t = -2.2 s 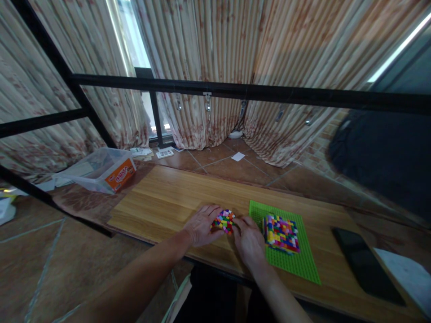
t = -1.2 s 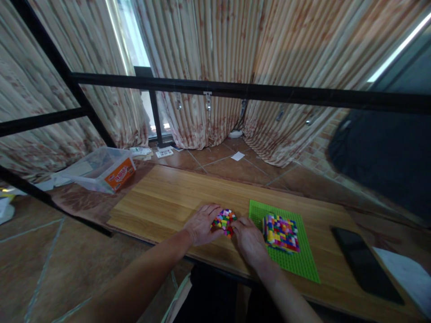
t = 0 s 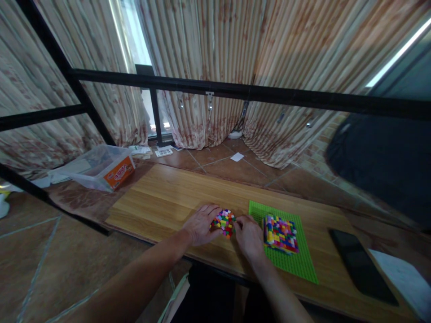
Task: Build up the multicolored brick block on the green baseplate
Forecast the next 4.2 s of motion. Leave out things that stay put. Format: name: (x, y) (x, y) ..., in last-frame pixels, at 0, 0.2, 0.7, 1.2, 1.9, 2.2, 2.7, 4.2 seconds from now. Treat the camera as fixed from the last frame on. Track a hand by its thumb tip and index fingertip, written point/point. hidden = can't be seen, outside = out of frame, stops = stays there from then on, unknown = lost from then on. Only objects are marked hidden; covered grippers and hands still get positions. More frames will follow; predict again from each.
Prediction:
small white brick: hidden hidden (242, 237) (242, 237) (242, 237) (242, 237) (242, 237) (296, 230)
right hand: (237, 221)/(235, 225) (238, 221)/(234, 222) (303, 243)/(296, 238) (297, 232)/(287, 228) (296, 228)/(295, 227) (292, 227)/(295, 227) (292, 227)/(292, 226) (297, 232)/(293, 229)

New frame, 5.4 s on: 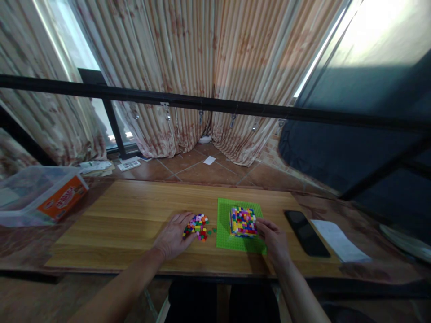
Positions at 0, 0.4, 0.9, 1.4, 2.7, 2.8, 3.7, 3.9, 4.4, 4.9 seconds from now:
right hand: (256, 222)/(257, 221) (226, 245)/(221, 241) (218, 233)/(213, 235) (242, 228)/(239, 225) (245, 216)/(244, 216) (245, 217)/(245, 217) (208, 233)/(204, 235) (212, 242)/(208, 239) (255, 227)/(254, 225) (241, 218)/(235, 219)

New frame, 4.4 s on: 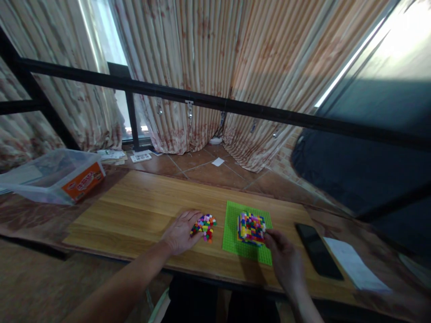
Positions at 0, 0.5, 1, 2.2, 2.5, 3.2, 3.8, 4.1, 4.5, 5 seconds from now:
right hand: (265, 235)/(263, 233) (251, 223)/(244, 223) (252, 223)/(249, 220) (255, 221)/(255, 216) (213, 245)/(211, 243) (228, 245)/(226, 244) (251, 223)/(247, 221) (251, 222)/(243, 213) (251, 220)/(243, 213) (251, 227)/(242, 218)

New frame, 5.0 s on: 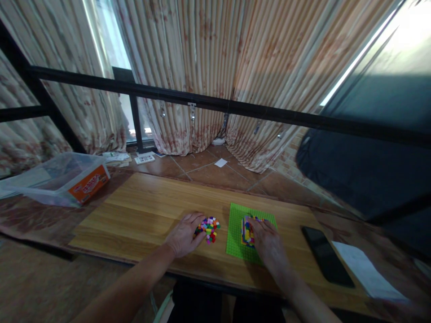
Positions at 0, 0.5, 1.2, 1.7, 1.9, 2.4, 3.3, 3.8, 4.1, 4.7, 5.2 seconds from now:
small red brick: hidden (213, 238) (213, 240) (255, 229) hidden hidden hidden hidden hidden hidden hidden
left hand: (206, 234)/(208, 219) (205, 233)/(208, 220) (205, 233)/(208, 220) (205, 232)/(208, 219) (204, 232)/(208, 219) (204, 232)/(208, 219) (206, 232)/(209, 220) (204, 237)/(208, 218) (207, 250)/(210, 218) (208, 254)/(213, 225) (208, 247)/(213, 224)
right hand: (256, 230)/(246, 221) (226, 250)/(219, 244) (217, 244)/(213, 245) (257, 232)/(254, 230) (257, 227)/(253, 226) (252, 225)/(249, 224) (261, 232)/(254, 221) (215, 231)/(205, 214) (215, 240)/(205, 220) (225, 249)/(221, 237) (229, 250)/(224, 246)

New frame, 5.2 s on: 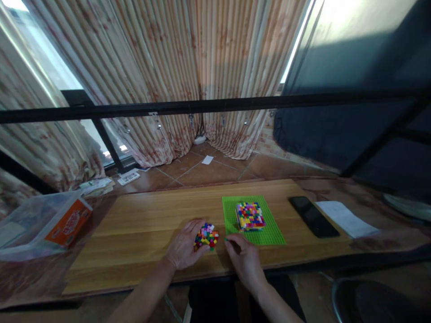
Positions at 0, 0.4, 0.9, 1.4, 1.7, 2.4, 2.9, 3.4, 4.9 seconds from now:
left hand: (209, 246)/(208, 223) (208, 243)/(210, 223) (208, 242)/(210, 223) (208, 241)/(211, 223) (207, 240)/(210, 223) stops
right hand: (228, 242)/(223, 241) (261, 246)/(255, 237) (276, 230)/(270, 226) (253, 220)/(243, 213) (251, 219)/(241, 210) (254, 218)/(243, 210) (247, 215)/(241, 214) (248, 214)/(242, 212) (237, 227)/(229, 223)

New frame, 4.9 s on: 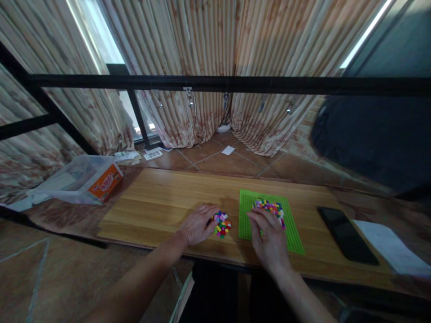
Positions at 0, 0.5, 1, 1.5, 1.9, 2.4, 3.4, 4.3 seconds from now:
right hand: (253, 221)/(246, 215) (222, 236)/(225, 235) (245, 240)/(247, 238) (273, 219)/(272, 216) (267, 212)/(262, 212) (269, 214)/(263, 211) (269, 214)/(266, 213) (265, 207)/(270, 205)

